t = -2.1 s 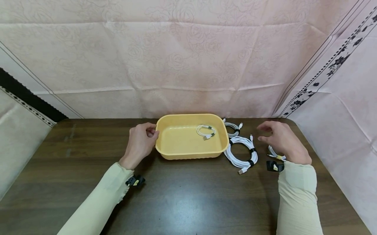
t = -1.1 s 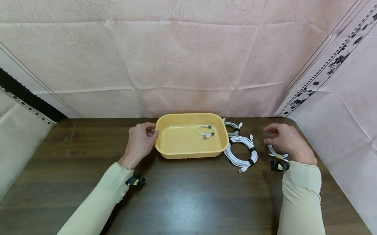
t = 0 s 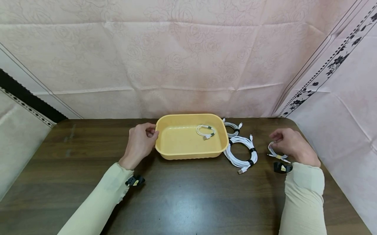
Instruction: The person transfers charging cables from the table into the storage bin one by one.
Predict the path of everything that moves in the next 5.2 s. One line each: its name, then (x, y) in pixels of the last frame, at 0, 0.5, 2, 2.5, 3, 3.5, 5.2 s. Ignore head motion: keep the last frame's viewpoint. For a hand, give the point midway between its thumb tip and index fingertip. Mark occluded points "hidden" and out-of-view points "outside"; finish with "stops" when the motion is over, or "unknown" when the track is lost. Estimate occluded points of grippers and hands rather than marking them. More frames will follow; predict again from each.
small coiled white charging cable with yellow tie: (277, 150) (277, 150) (278, 150) (278, 150) (277, 148) (276, 146) (273, 139)
right hand: (269, 141) (273, 149) (274, 154) (275, 154) (274, 152) (273, 150) (270, 143)

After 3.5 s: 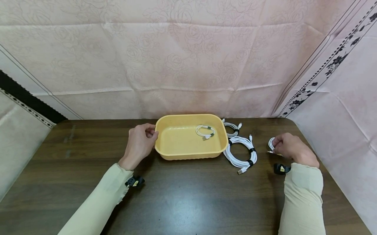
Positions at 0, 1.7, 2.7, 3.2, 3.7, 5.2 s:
small coiled white charging cable with yellow tie: (276, 146) (272, 139) (268, 135) (266, 135) (265, 134) (259, 132)
right hand: (273, 150) (269, 143) (264, 139) (263, 138) (261, 138) (255, 136)

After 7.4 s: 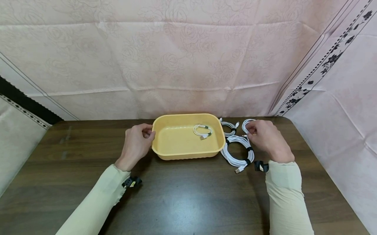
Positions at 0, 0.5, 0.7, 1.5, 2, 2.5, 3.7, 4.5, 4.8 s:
small coiled white charging cable with yellow tie: (250, 127) (248, 127) (247, 127) (244, 126) (243, 126) (241, 125) (236, 124) (232, 123) (230, 123)
right hand: (250, 135) (248, 134) (248, 134) (245, 134) (245, 134) (242, 133) (234, 132) (230, 132) (228, 132)

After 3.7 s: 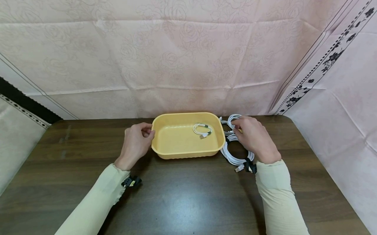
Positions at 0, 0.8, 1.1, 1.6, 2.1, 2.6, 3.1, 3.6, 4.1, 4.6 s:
small coiled white charging cable with yellow tie: (236, 123) (231, 122) (230, 122) (227, 121) (223, 122) (218, 123) (215, 124) (213, 126) (211, 127) (209, 127)
right hand: (234, 131) (230, 131) (228, 131) (224, 129) (220, 131) (215, 132) (214, 134) (212, 136) (209, 137) (207, 135)

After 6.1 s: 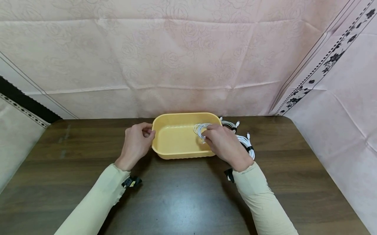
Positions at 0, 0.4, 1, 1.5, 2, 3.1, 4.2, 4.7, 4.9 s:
small coiled white charging cable with yellow tie: (206, 132) (205, 134) (205, 136) (205, 138) (204, 138) (203, 142) stops
right hand: (204, 139) (205, 142) (205, 145) (206, 146) (207, 147) (209, 146) (203, 146) (204, 143) (205, 142)

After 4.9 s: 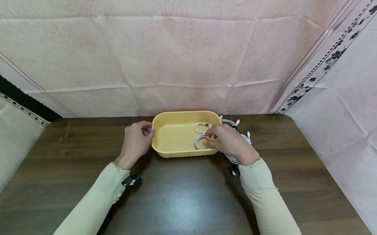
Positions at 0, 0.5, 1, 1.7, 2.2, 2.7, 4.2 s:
right hand: (205, 141) (208, 139) (211, 140) (219, 139) (223, 140) (223, 142) (227, 149)

